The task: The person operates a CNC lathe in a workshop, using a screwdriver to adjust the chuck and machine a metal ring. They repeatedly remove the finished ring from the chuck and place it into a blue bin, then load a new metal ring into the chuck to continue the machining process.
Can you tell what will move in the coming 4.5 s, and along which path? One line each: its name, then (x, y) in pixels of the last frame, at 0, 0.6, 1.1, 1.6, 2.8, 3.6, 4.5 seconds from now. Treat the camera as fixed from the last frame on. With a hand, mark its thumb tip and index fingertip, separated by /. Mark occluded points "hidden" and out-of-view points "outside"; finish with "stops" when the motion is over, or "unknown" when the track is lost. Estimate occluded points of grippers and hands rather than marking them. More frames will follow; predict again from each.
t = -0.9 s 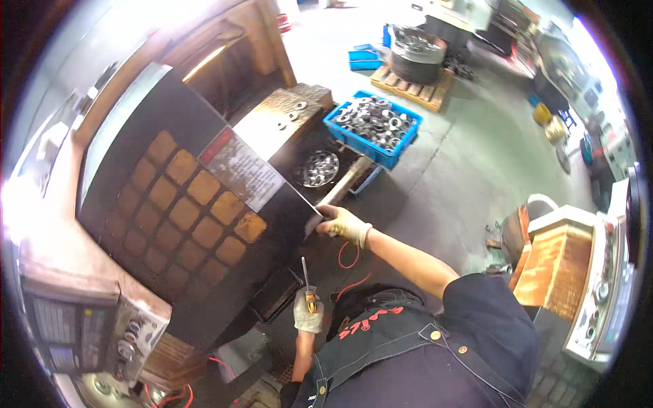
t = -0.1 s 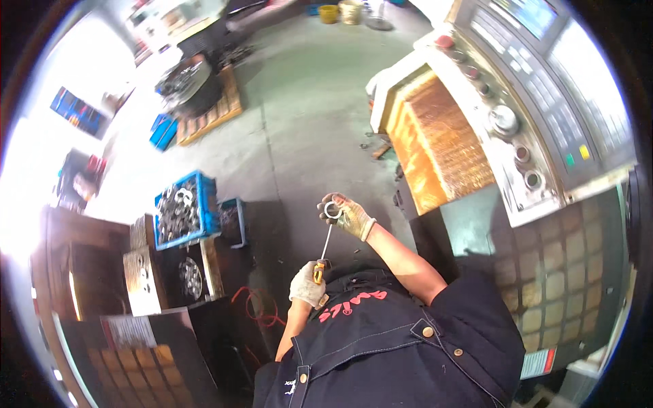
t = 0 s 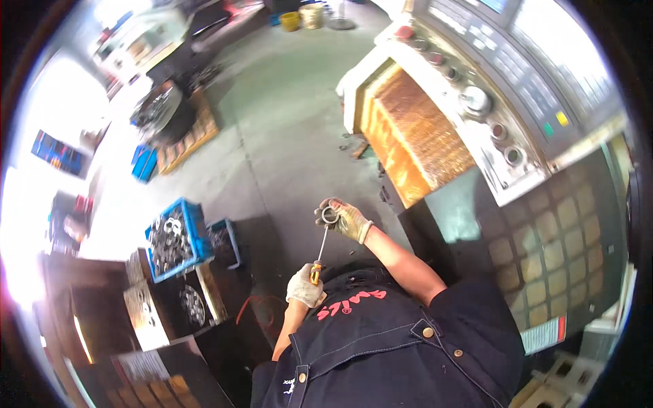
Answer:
screwdriver with orange handle: (319, 259) (343, 269) (359, 297) (393, 347) (303, 255) (294, 250) (299, 246)
metal ring: (330, 215) (395, 237) (406, 284) (433, 341) hidden hidden hidden
dark sliding lathe door with grid window: (533, 253) (533, 253) (533, 253) (533, 253) (533, 253) (527, 250) (521, 240)
left hand: (317, 280)/(314, 269) (326, 283)/(333, 273) (340, 310)/(344, 297) (375, 354)/(379, 344) (294, 266)/(292, 260) (289, 261)/(287, 255) (293, 257)/(294, 251)
right hand: (333, 201)/(324, 206) (388, 241)/(397, 229) (413, 280)/(406, 276) (441, 338)/(430, 332) (495, 354)/(499, 345) (497, 355)/(501, 344) (493, 332)/(497, 322)

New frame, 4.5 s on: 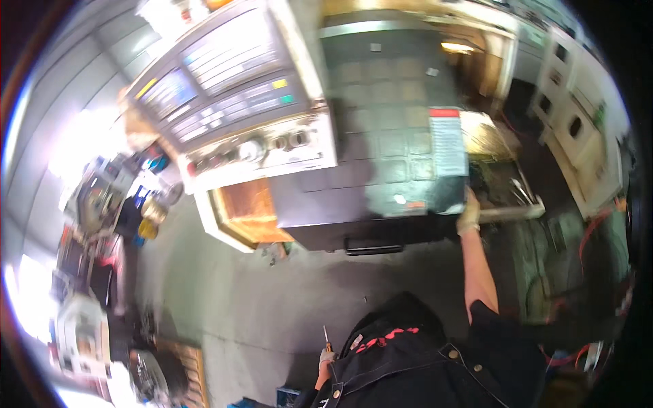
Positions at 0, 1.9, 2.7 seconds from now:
dark sliding lathe door with grid window: (380, 148) (365, 148) (365, 149)

